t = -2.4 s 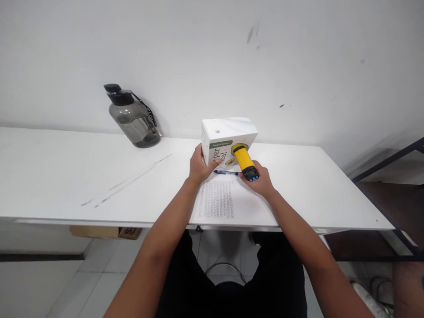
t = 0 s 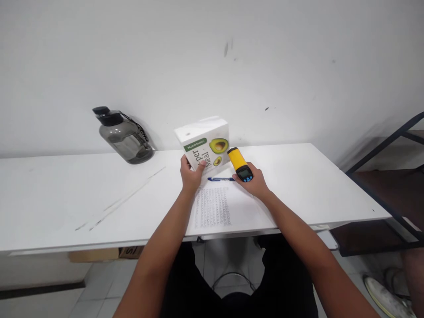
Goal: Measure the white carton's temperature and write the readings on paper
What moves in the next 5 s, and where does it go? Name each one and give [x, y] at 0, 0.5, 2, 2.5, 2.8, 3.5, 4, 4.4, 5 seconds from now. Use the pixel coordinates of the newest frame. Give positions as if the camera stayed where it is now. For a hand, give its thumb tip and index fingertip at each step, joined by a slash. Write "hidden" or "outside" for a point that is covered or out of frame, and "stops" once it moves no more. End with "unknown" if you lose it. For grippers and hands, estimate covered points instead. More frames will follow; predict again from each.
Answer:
white carton with avocado print: [204, 145] [194, 147] [195, 147] [200, 146] stops
yellow infrared thermometer: [240, 165] [249, 159] [244, 159] [241, 163] [244, 165] stops
blue pen: [221, 179] [221, 179] [221, 179] [221, 179] [220, 180] [243, 181] stops
right hand: [233, 176]/[238, 169] [240, 165]/[245, 167] [244, 169]/[247, 161] [242, 169]/[244, 164] [231, 179]/[230, 179] [230, 182]/[232, 183] [231, 183]/[230, 188] stops

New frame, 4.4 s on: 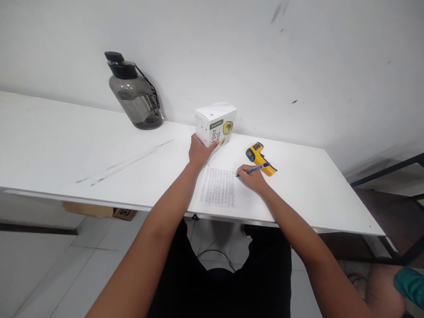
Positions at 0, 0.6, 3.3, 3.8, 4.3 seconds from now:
yellow infrared thermometer: [258, 156] [258, 156] [258, 156] [257, 154] [263, 148]
blue pen: [254, 170] [254, 170] [234, 161] stops
right hand: [240, 172]/[238, 176] [240, 172]/[238, 176] [246, 166]/[244, 159] [255, 161]/[262, 153] [259, 154]/[261, 154]

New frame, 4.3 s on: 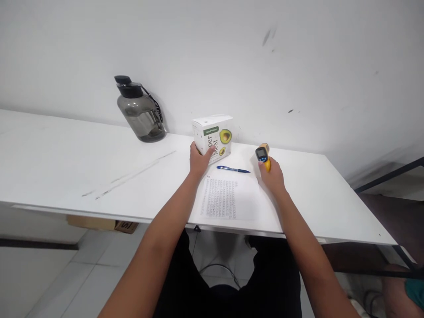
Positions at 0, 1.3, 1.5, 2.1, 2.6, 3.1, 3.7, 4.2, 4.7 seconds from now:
white carton with avocado print: [213, 139] [231, 142] [231, 143] [219, 140] [206, 138] stops
yellow infrared thermometer: [263, 156] [251, 162] [251, 162] [256, 159] [262, 154] [262, 154] [261, 155] [259, 155] [262, 153]
left hand: [213, 148]/[201, 142] [224, 155]/[212, 139] [224, 154]/[211, 139] [211, 143]/[205, 141] [202, 141]/[194, 143] stops
right hand: [259, 162]/[262, 161] [247, 174]/[248, 167] [247, 174]/[249, 167] [248, 168]/[251, 164] [256, 162]/[255, 160] [256, 163]/[254, 161] [255, 163]/[254, 159] [254, 163]/[254, 159] [260, 160]/[257, 155]

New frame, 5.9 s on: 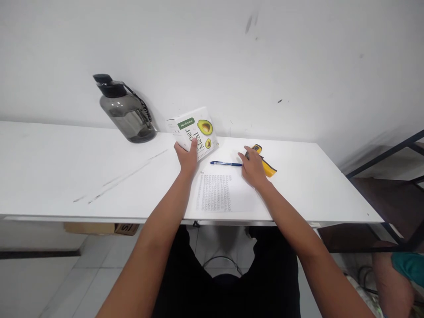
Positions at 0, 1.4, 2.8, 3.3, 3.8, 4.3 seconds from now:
blue pen: [227, 163] [247, 171] stops
right hand: [244, 162]/[238, 154] [230, 171]/[232, 179] [232, 172]/[233, 180] [233, 171]/[234, 179] [234, 171]/[235, 179] [230, 169]/[231, 176]

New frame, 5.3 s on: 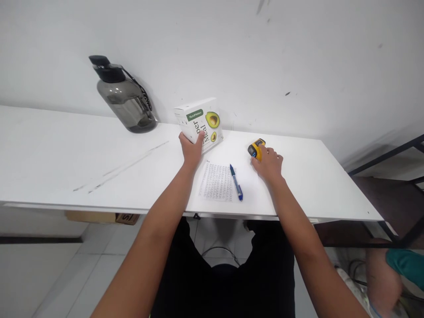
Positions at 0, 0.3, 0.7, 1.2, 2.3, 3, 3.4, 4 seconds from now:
right hand: [254, 158]/[260, 148] [254, 157]/[259, 148] [254, 156]/[258, 150] [255, 155]/[258, 150] [255, 155]/[257, 150] [253, 155]/[258, 149] [239, 171]/[226, 168] [253, 158]/[264, 152]

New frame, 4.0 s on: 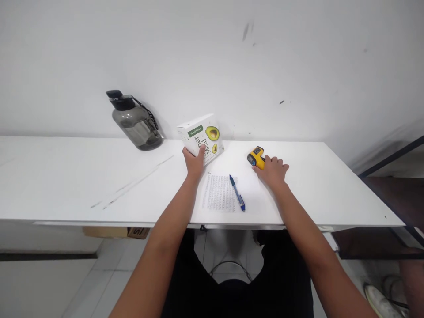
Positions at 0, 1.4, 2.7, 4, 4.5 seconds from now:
white carton with avocado print: [201, 140] [222, 141] [206, 140] stops
yellow infrared thermometer: [257, 158] [245, 157] [259, 148] [256, 150] [255, 150]
left hand: [203, 144]/[191, 145] [216, 152]/[204, 140] [206, 146]/[191, 142] stops
right hand: [255, 166]/[265, 159] [243, 173]/[244, 164] [251, 158]/[255, 152] [250, 160]/[253, 152] [247, 159]/[256, 150]

